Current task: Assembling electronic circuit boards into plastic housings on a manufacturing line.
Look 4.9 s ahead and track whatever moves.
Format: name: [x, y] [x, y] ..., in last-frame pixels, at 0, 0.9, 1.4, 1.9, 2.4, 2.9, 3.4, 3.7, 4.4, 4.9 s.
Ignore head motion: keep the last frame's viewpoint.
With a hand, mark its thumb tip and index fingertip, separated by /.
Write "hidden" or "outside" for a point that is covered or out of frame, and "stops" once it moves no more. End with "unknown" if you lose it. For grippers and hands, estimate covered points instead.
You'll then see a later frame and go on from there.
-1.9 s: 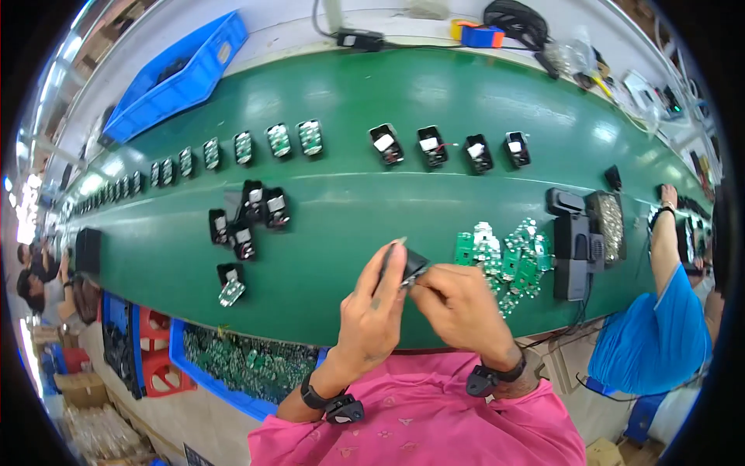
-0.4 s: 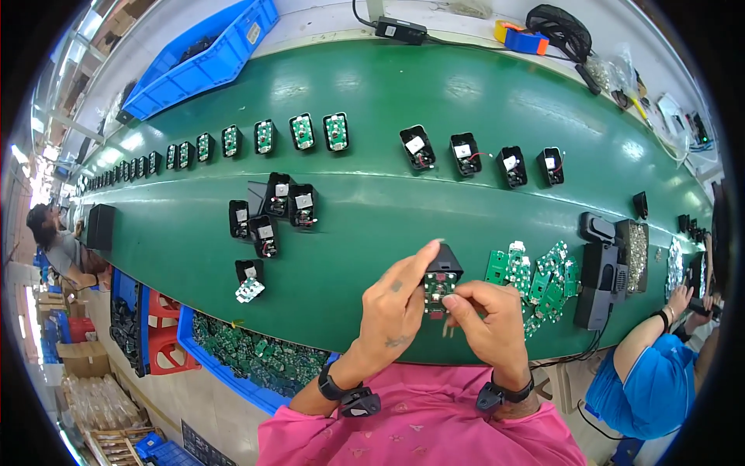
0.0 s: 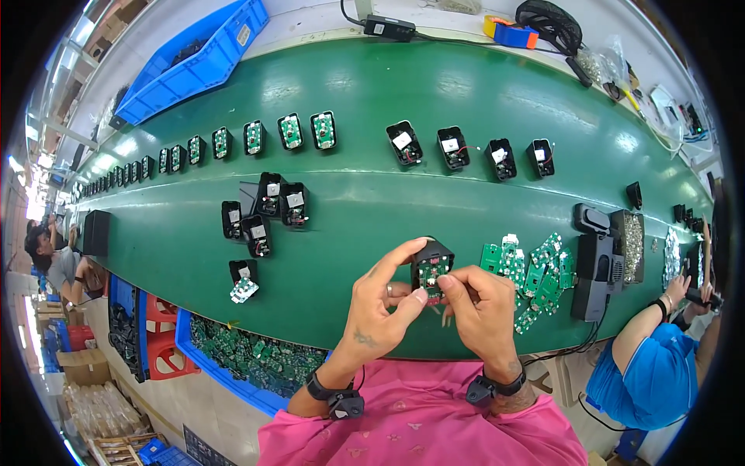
black plastic housing: [432, 266] [423, 266] [349, 198] [354, 136] stops
green circuit board: [433, 277] [423, 267] [346, 198] [354, 134] stops
black plastic housing: [404, 143] [404, 143] [404, 143] [433, 224] [436, 227] [443, 272] [438, 279] [423, 275] [444, 279] [457, 283]
green circuit board: hidden hidden hidden hidden [508, 247] [500, 273] [446, 309] [456, 309] [438, 283] [422, 286]
left hand: [417, 286]/[420, 240] [412, 261]/[414, 236] [350, 186]/[351, 171] [364, 146]/[341, 112] [428, 253]/[426, 197] [441, 305]/[449, 280] [434, 306]/[446, 294] [429, 288]/[439, 283] [435, 294]/[435, 250] [431, 290]/[431, 254]
right hand: [440, 281]/[443, 285] [428, 262]/[426, 234] [416, 181]/[404, 138] [429, 249]/[426, 202] [510, 254]/[519, 237] [513, 265]/[504, 241] [450, 298]/[444, 291] [459, 316]/[456, 288] [447, 294]/[452, 262] [429, 291]/[427, 283]

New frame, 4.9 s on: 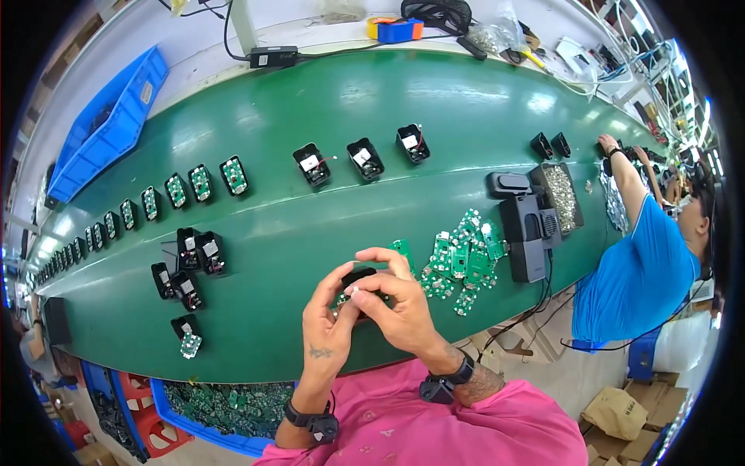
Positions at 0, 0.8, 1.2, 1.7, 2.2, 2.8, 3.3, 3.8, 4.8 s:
black plastic housing: [360, 287] [339, 270] [336, 270] [346, 270] [334, 279] [330, 285] [332, 280] [329, 285] [268, 166]
green circuit board: [347, 297] [328, 289] [334, 290] [329, 292] [325, 293] [324, 313] [329, 293] [323, 287] [268, 162]
left hand: [357, 299]/[348, 265] [350, 291]/[338, 261] [356, 294]/[349, 269] [353, 295]/[365, 268] [371, 294]/[357, 252] [362, 295]/[352, 260] [344, 294]/[337, 256] [341, 276]/[338, 258] [257, 159]/[237, 143]
right hand: [354, 301]/[350, 293] [366, 302]/[370, 300] [370, 306]/[375, 303] [371, 300]/[376, 298] [380, 273]/[387, 275] [374, 282]/[377, 291] [361, 278]/[377, 291] [357, 272]/[355, 254] [414, 264]/[414, 232]

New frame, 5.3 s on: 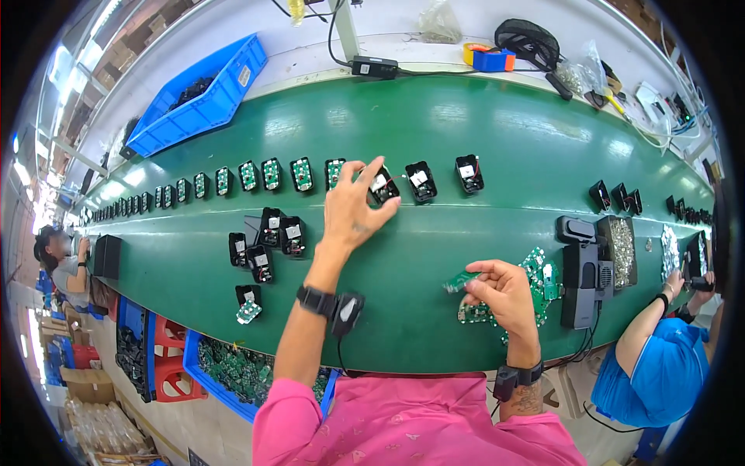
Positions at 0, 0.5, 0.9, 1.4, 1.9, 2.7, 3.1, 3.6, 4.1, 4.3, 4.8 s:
black plastic housing: [382, 185] [408, 272] [415, 281] [430, 287] [416, 267] [416, 275] [413, 277] [385, 284] [409, 294] [406, 287] [398, 289]
green circuit board: [462, 281] [428, 293] [433, 294] [426, 293] [425, 277] [422, 291] [409, 291] [393, 290] [404, 319] [400, 310] [396, 295]
left hand: [389, 206]/[375, 164] [421, 290]/[421, 283] [430, 305]/[419, 261] [428, 297]/[423, 263] [413, 284]/[403, 254] [407, 298]/[409, 264] [402, 301]/[405, 269] [389, 308]/[377, 263] [395, 309]/[401, 271] [388, 299]/[399, 264] [394, 295]/[393, 262]
right hand: [468, 284]/[465, 272] [439, 293]/[438, 290] [439, 293]/[446, 280] [437, 292]/[435, 279] [434, 290]/[438, 288] [426, 299]/[433, 301] [417, 299]/[423, 300] [402, 296]/[406, 295] [410, 316]/[416, 320] [408, 308]/[415, 315] [416, 294]/[423, 299]

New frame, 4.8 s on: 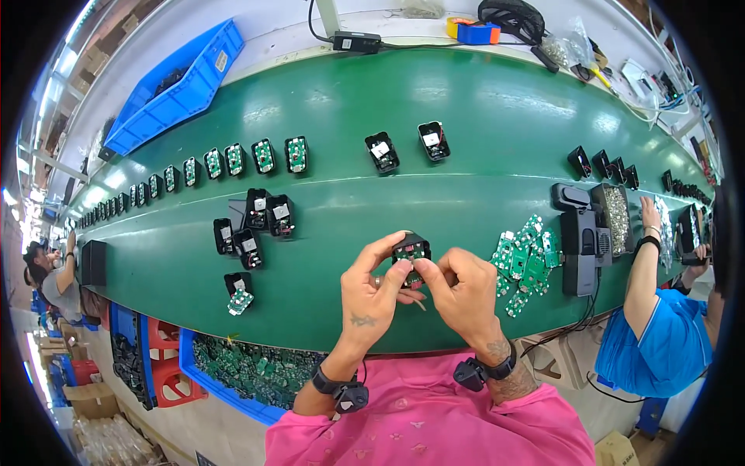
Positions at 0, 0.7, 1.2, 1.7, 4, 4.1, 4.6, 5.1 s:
black plastic housing: [411, 257] [348, 190] [334, 139] [345, 142] stops
green circuit board: [410, 263] [342, 190] [330, 168] [318, 147] stops
black plastic housing: [382, 153] [382, 153] [376, 152] [412, 198] [428, 248] [428, 248] [433, 252] [427, 254]
green circuit board: hidden hidden hidden [493, 242] [430, 267] stops
left hand: [404, 266]/[401, 232] [338, 186]/[338, 172] [368, 172]/[344, 125] [397, 222]/[399, 181] [424, 275]/[399, 221] [426, 275]/[400, 222] [421, 276]/[415, 232] [422, 281]/[414, 233]
right hand: [426, 264]/[433, 269] [417, 248]/[422, 220] [509, 270]/[522, 231] [491, 259]/[490, 228] [442, 277]/[446, 272] [442, 279]/[446, 276] [437, 277]/[444, 276] [438, 270]/[437, 264]

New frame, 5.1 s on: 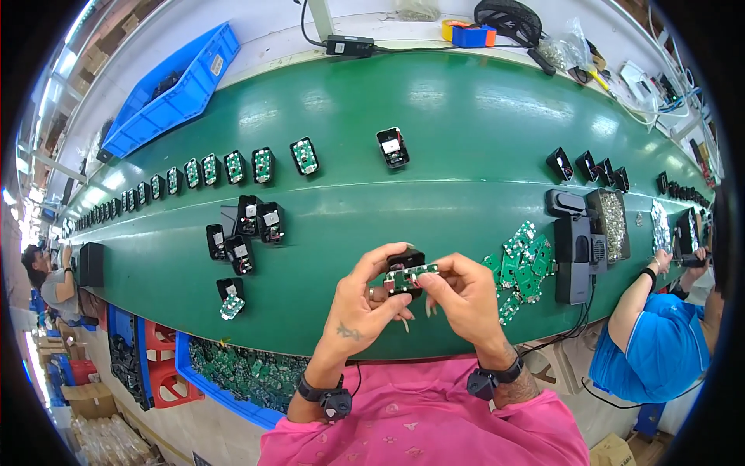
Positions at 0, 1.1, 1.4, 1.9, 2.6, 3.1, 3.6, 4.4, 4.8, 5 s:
black plastic housing: [406, 268] [413, 270] [408, 266] [404, 259] [341, 142] [319, 151] stops
green circuit board: [411, 278] [414, 277] [408, 268] [404, 259] [340, 140] [319, 149] stops
black plastic housing: [392, 148] [392, 148] [392, 148] [392, 148] [388, 150] [409, 214] [422, 261] [440, 274] [434, 255] [429, 249]
green circuit board: hidden hidden hidden hidden [530, 238] [520, 234] [444, 274] [433, 279] [442, 265] [436, 263]
left hand: [406, 292]/[398, 243] [398, 287]/[405, 242] [400, 266]/[402, 241] [394, 254]/[393, 231] [389, 170]/[367, 121] [402, 208]/[414, 197] [421, 280]/[429, 271] [429, 285]/[425, 253] [428, 275]/[417, 241] [419, 270]/[404, 236]
right hand: [423, 281]/[423, 275] [420, 282]/[433, 294] [419, 272]/[424, 255] [409, 257]/[405, 221] [514, 254]/[537, 232] [510, 247]/[517, 224] [448, 272]/[445, 265] [439, 280]/[436, 266] [444, 280]/[444, 273] [444, 275]/[445, 274]

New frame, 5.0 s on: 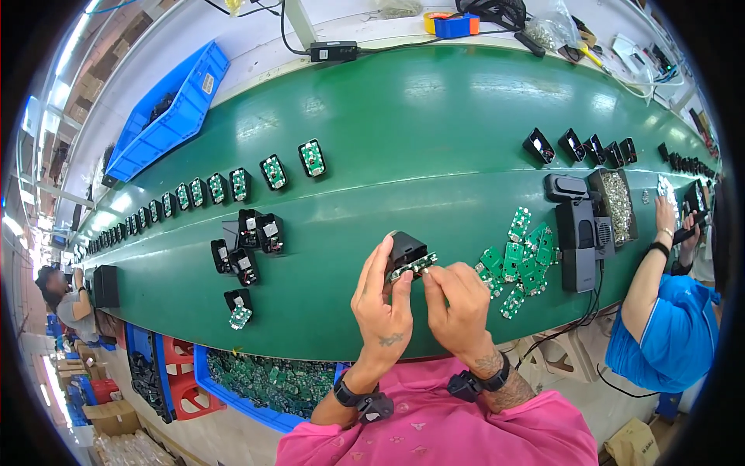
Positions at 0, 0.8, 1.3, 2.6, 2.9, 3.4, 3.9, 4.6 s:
black plastic housing: [406, 252] [408, 258] [399, 262] [405, 273] [401, 274] [353, 210] [304, 167] [304, 167]
green circuit board: [413, 266] [407, 279] [403, 271] [406, 280] [400, 276] [354, 209] [303, 164] [303, 164]
black plastic housing: [270, 233] [270, 233] [270, 233] [270, 233] [270, 233] [270, 233] [284, 237] [397, 281]
left hand: [406, 272]/[388, 239] [403, 279]/[397, 246] [398, 278]/[382, 244] [400, 287]/[400, 250] [399, 267]/[399, 246] [312, 258]/[288, 224] [286, 259]/[273, 216] [388, 300]/[400, 299]
right hand: [431, 276]/[432, 274] [423, 286]/[427, 287] [418, 277]/[426, 273] [414, 278]/[432, 289] [410, 271]/[407, 243] [362, 199]/[354, 183] [411, 175]/[413, 153] [468, 283]/[469, 271]

